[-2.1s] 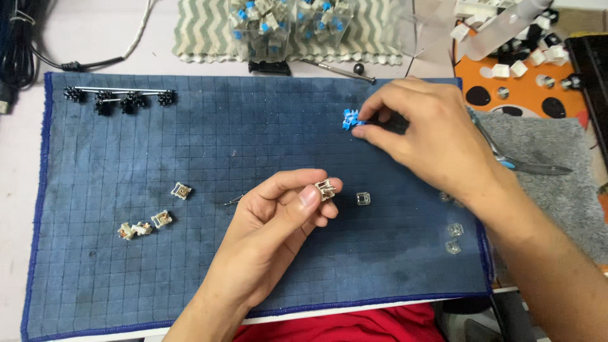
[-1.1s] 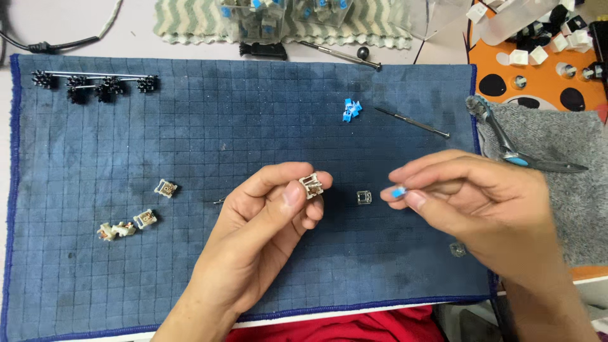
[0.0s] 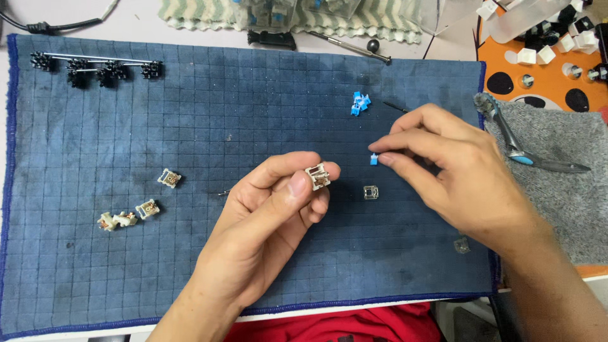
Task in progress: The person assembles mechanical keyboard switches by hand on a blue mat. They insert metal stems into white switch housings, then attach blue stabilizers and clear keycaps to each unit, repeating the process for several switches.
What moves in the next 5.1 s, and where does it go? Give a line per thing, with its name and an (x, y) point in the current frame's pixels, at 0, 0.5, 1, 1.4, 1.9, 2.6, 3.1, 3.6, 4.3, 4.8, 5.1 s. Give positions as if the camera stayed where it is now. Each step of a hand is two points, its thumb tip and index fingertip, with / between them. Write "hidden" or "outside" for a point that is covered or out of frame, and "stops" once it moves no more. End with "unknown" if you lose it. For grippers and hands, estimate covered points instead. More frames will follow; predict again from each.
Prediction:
white switch housing: (317, 176) (318, 176) (318, 174) (318, 174) (341, 187) (396, 250) (399, 271) (406, 288) (404, 281) stops
blue switch stem: (374, 160) (381, 166) (374, 192) (366, 193) (387, 201) (423, 253) (430, 272) (424, 290) (427, 281) (420, 285) (416, 287)
clear switch top: (371, 192) (371, 192) (371, 192) (367, 192) (385, 195) (409, 233) (416, 249) (411, 263) (415, 258) (403, 268) (402, 265)
left hand: (302, 186)/(316, 161) (302, 186)/(317, 161) (303, 185)/(317, 160) (304, 185)/(316, 159) (327, 202)/(337, 172) (380, 269)/(391, 234) (389, 294)/(389, 245) (401, 309)/(405, 280) (398, 301)/(411, 272) (402, 289)/(402, 281) (399, 284)/(399, 280)
right hand: (385, 157)/(371, 150) (386, 166)/(381, 163) (386, 188)/(383, 188) (374, 192)/(373, 191) (386, 206)/(395, 194) (413, 263)/(437, 236) (407, 282)/(442, 268) (403, 295)/(438, 285) (403, 289)/(444, 279) (395, 299)/(426, 282) (397, 295)/(416, 267)

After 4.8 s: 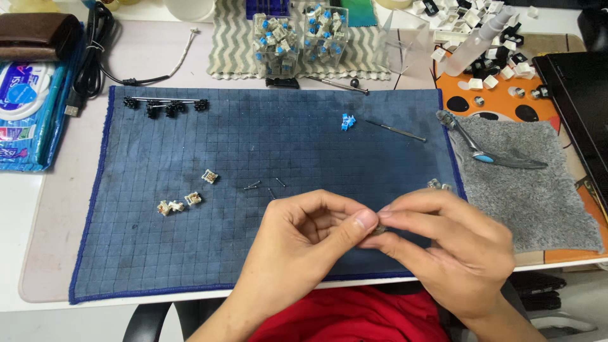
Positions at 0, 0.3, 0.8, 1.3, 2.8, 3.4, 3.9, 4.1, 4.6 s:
white switch housing: (371, 217) (372, 219) (374, 223) (369, 212) (380, 233) (373, 219) (373, 212) (371, 213) (370, 217)
blue switch stem: (386, 225) (383, 228) (385, 228) (384, 217) (391, 238) (382, 216) (382, 207) (378, 206) (379, 212)
clear switch top: (380, 228) (382, 229) (382, 227) (379, 217) (388, 237) (379, 217) (379, 209) (375, 209) (376, 214)
left hand: (369, 221)/(372, 223) (369, 222)/(374, 228) (366, 230)/(379, 225) (363, 224)/(376, 216) (382, 245)/(396, 237) (367, 229)/(379, 213) (374, 229)/(374, 203) (372, 227)/(369, 204) (366, 225)/(352, 172)
right hand: (370, 237)/(386, 218) (372, 237)/(382, 213) (375, 236)/(374, 206) (383, 222)/(383, 205) (387, 240)/(384, 223) (385, 219)/(374, 201) (388, 215)/(386, 199) (388, 219)/(387, 205) (380, 222)/(384, 208)

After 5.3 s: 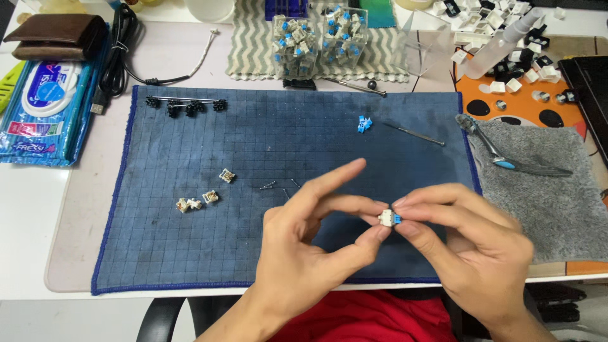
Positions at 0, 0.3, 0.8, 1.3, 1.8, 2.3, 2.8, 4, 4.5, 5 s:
white switch housing: (386, 218) (373, 209) hidden hidden hidden hidden hidden hidden hidden hidden
blue switch stem: (396, 219) (382, 207) hidden hidden hidden hidden hidden hidden hidden hidden
clear switch top: (392, 219) (379, 209) hidden hidden hidden hidden hidden hidden hidden hidden
white switch housing: (227, 176) (227, 176) (227, 176) (228, 174) (226, 150) (296, 181) (330, 195) (350, 205) stops
small metal spring: (295, 182) (295, 182) (295, 182) (295, 182) (295, 182) (322, 180) (342, 200) (358, 208) hidden hidden
left hand: (386, 231)/(363, 164) (374, 218)/(364, 177) (186, 181)/(189, 159) (219, 181)/(223, 174) (222, 164)/(230, 148) (292, 193)/(304, 175) (329, 206)/(344, 188) (351, 218)/(354, 198) stops
right hand: (399, 221)/(399, 214) (387, 210)/(384, 210) (365, 14)/(368, 11) (365, 57)/(359, 50) (302, 182)/(285, 169) (322, 186)/(322, 182) (351, 206)/(349, 197) (368, 210)/(369, 207) (361, 212)/(362, 207) (364, 215)/(361, 200)

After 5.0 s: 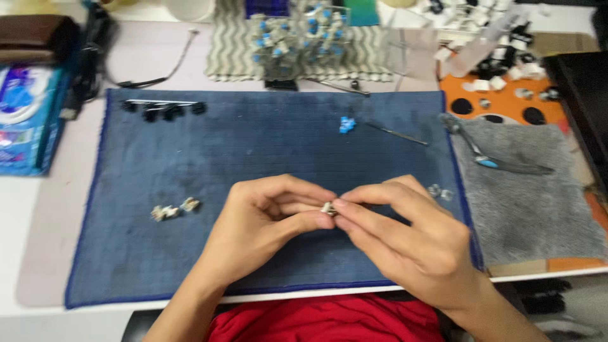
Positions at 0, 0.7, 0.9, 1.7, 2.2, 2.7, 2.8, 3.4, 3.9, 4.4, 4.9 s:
white switch housing: (329, 208) (323, 226) (315, 237) (300, 226) (298, 225) (296, 223) (296, 223) (295, 223) (295, 223) (296, 223) (306, 222)
clear switch top: (435, 191) (429, 192) (404, 190) (325, 193) (325, 193) (325, 193) (325, 193) (325, 193) (325, 193) (323, 195) (355, 200)
blue switch stem: hidden hidden hidden hidden (344, 128) (351, 164) (353, 174) (331, 189) (319, 191) (319, 193) (350, 198)
left hand: (329, 224)/(331, 202) (316, 234)/(332, 218) (306, 240)/(325, 227) (290, 228)/(312, 217) (290, 226)/(310, 215) (287, 226)/(309, 212) (286, 226)/(308, 212) (285, 226)/(306, 211) (285, 227)/(306, 211) (287, 228)/(304, 212) (300, 231)/(313, 212)
right hand: (343, 221)/(338, 207) (427, 199)/(425, 177) (406, 199)/(400, 173) (334, 184)/(318, 173) (346, 131)/(346, 127) (359, 160)/(348, 155) (358, 176)/(352, 171) (331, 190)/(335, 191) (326, 190)/(326, 191) (321, 201)/(310, 182) (357, 204)/(346, 190)

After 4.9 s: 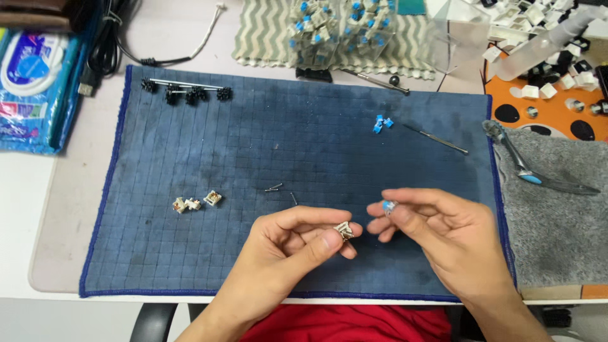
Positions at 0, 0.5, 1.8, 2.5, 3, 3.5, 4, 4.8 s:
white switch housing: (344, 231) (382, 246) (394, 257) hidden hidden hidden hidden (452, 341)
clear switch top: (389, 207) (407, 226) (404, 255) (403, 259) (393, 249) (405, 260) hidden hidden
blue switch stem: (387, 205) (408, 229) (413, 255) (411, 263) (403, 250) (417, 267) (441, 290) hidden
left hand: (337, 240)/(351, 220) (376, 262)/(388, 237) (391, 272)/(397, 255) (397, 257)/(403, 258) (386, 244)/(396, 251) (399, 268)/(407, 259) (426, 290)/(437, 271) outside
right hand: (395, 214)/(382, 196) (427, 239)/(405, 217) (411, 271)/(408, 248) (401, 266)/(414, 248) (399, 257)/(399, 238) (419, 279)/(410, 251) (446, 308)/(441, 276) outside/(476, 335)

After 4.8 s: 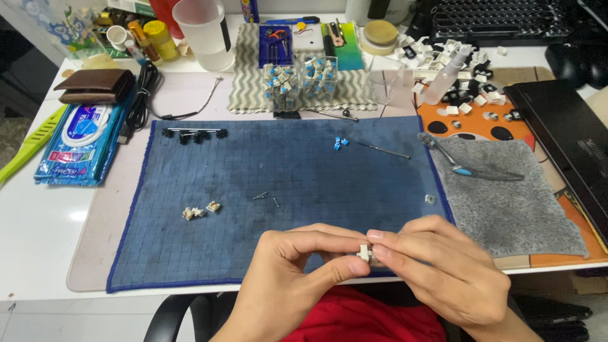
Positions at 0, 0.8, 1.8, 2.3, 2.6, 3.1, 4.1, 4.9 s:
white switch housing: (365, 252) (354, 250) (340, 220) hidden hidden hidden hidden hidden
clear switch top: hidden (361, 257) (344, 222) hidden hidden hidden hidden hidden
blue switch stem: hidden (365, 259) (348, 221) (346, 61) hidden hidden hidden hidden
white switch housing: (213, 206) (213, 206) (213, 206) (213, 206) (213, 206) (203, 203) (284, 213) (333, 213)
small metal spring: (276, 201) (276, 201) (276, 201) (276, 201) (276, 201) (276, 201) (301, 215) hidden
left hand: (367, 266)/(371, 253) (356, 265)/(363, 254) (337, 230)/(347, 224) (297, 205)/(299, 201) (209, 211)/(210, 199) (208, 215)/(206, 200) (284, 224)/(282, 166) (328, 220)/(333, 208)
right hand: (400, 267)/(380, 247) (363, 266)/(363, 245) (343, 242)/(336, 214) (346, 68)/(343, 58) (351, 72)/(342, 60) (349, 180)/(341, 175) (298, 216)/(295, 213) (426, 200)/(423, 184)

